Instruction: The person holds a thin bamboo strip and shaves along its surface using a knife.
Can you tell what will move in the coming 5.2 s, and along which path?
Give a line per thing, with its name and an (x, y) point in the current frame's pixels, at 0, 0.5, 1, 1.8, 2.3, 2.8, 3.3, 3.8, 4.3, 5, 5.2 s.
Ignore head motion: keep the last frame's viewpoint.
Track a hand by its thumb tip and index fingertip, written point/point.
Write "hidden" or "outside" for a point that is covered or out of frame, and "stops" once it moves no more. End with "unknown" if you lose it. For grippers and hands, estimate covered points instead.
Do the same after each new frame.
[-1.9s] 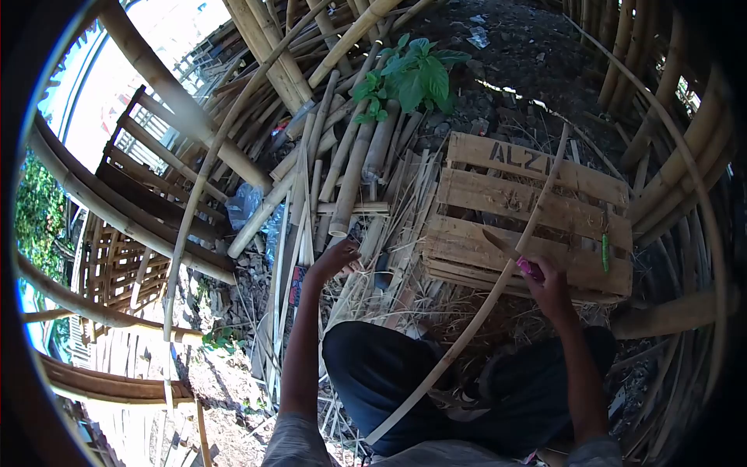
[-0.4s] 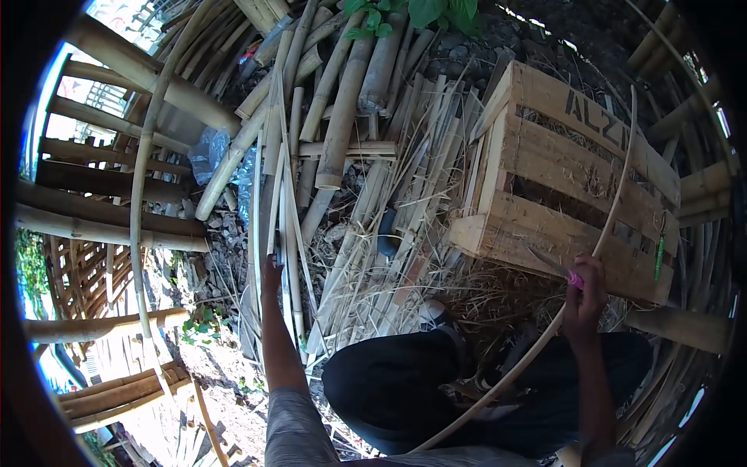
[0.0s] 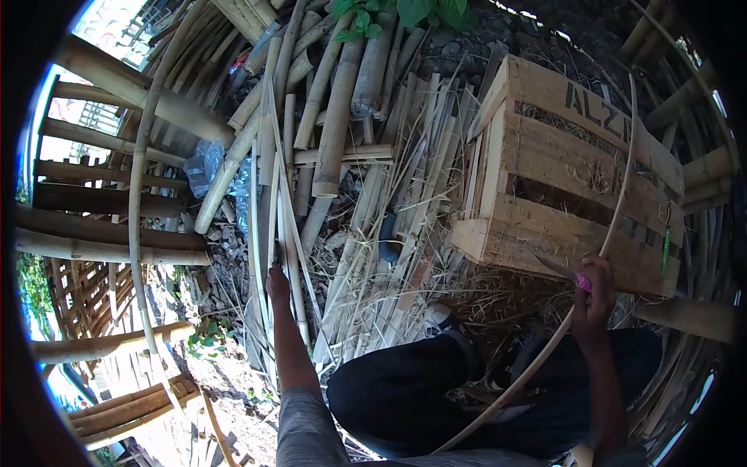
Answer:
long thin bamboo strip: (581, 304) (580, 305) (577, 306) (579, 306) (580, 306) (579, 306) (579, 305) (579, 304) (579, 300) (591, 315) (613, 323)
knife with pink handle: (573, 277) (572, 276) (571, 276) (571, 276) (571, 275) (570, 275) (571, 276) (568, 276) (570, 277) (585, 287) (627, 299)
phone with patterned case: (277, 262) (274, 265) (277, 270) (283, 272) (282, 271) (281, 271) (281, 271) (291, 262) (287, 261) (285, 275) (285, 275)
left hand: (280, 268)/(275, 266) (270, 266)/(267, 265) (269, 266)/(265, 267) (272, 275)/(278, 245) (274, 274)/(273, 244) (269, 272)/(273, 246) (273, 274)/(268, 245) (304, 275)/(282, 254) (298, 271)/(272, 250) (324, 276)/(313, 258) (365, 332)/(358, 302)
right hand: (582, 282)/(582, 274) (583, 282)/(583, 272) (582, 283)/(583, 273) (583, 283)/(584, 273) (583, 283)/(585, 274) (581, 283)/(583, 274) (581, 283)/(583, 273) (580, 284)/(583, 275) (578, 281)/(580, 274) (601, 299)/(608, 290) (637, 313)/(645, 301)

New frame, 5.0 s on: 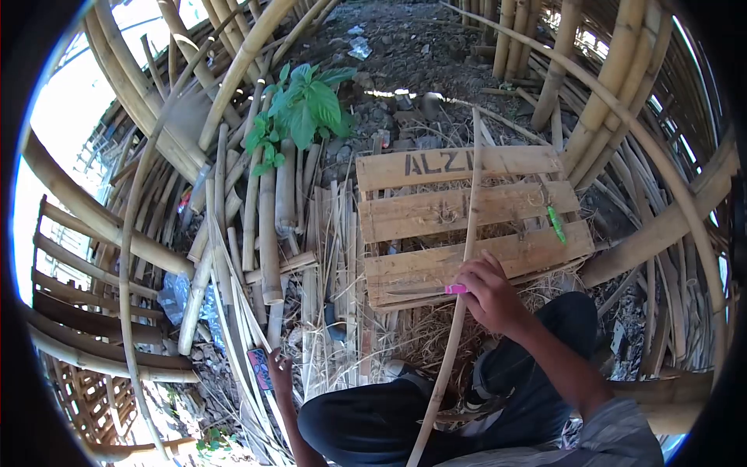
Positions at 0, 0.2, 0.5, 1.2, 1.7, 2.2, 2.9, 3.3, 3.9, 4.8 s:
long thin bamboo strip: (461, 306) (475, 302) (472, 293) (472, 282) (471, 280) (479, 285) (473, 293) stops
knife with pink handle: (444, 290) (475, 281) (498, 269) (481, 315) (484, 311) (479, 319) (467, 327) (468, 332) (475, 316) (471, 332)
left hand: (290, 360)/(277, 349) (307, 369)/(296, 350) (438, 352)/(422, 328) (444, 348)/(452, 360) (448, 346)/(455, 352) (472, 357)/(465, 348) (468, 362)/(467, 358) stops
right hand: (465, 292)/(465, 283) (498, 285)/(497, 274) (509, 282)/(513, 273) (490, 323)/(488, 310) (490, 323)/(488, 313) (487, 334)/(493, 326) (476, 337)/(485, 334) (475, 341)/(484, 340) (484, 320)/(492, 319) (478, 335)/(485, 330)

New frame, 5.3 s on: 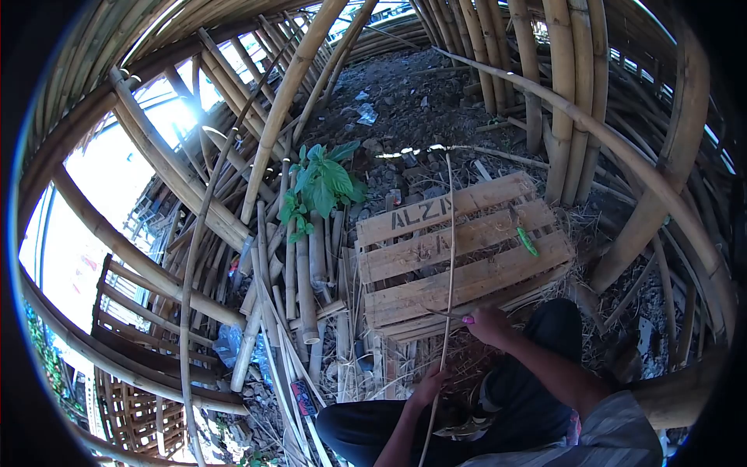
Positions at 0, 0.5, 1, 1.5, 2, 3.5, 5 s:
long thin bamboo strip: (449, 311) (447, 317) (449, 324) (444, 313) (443, 292) stops
left hand: (450, 372)/(452, 368) (452, 358)/(454, 358) (456, 355)/(460, 354) (450, 357)/(444, 363) (439, 340)/(432, 348) (443, 352)/(437, 354) (445, 353)/(435, 362)
right hand: (465, 320)/(476, 323) (457, 328)/(467, 328) (464, 329)/(469, 326) (468, 312)/(475, 308) (465, 327)/(474, 323) (463, 334)/(467, 331) (466, 316)/(475, 315)

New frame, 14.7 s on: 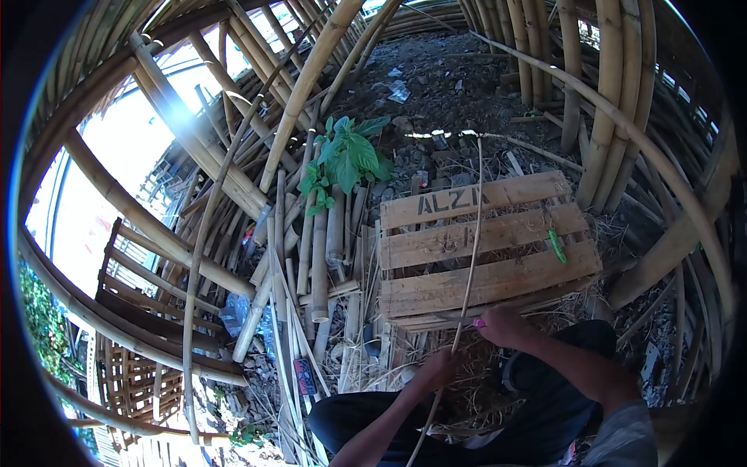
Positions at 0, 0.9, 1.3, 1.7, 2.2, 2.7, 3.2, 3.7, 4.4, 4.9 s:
knife with pink handle: (470, 321) (470, 316) (472, 323) (476, 312) (474, 314) (476, 317) (476, 317) (473, 322) (480, 304) (473, 318)
right hand: (479, 321)/(490, 323) (476, 325)/(488, 325) (481, 326)/(489, 325) (485, 317)/(493, 316) (484, 319)/(493, 318) (485, 323)/(494, 319) (489, 327)/(494, 324) (485, 330)/(492, 327) (491, 312)/(500, 310) (486, 325)/(491, 321)

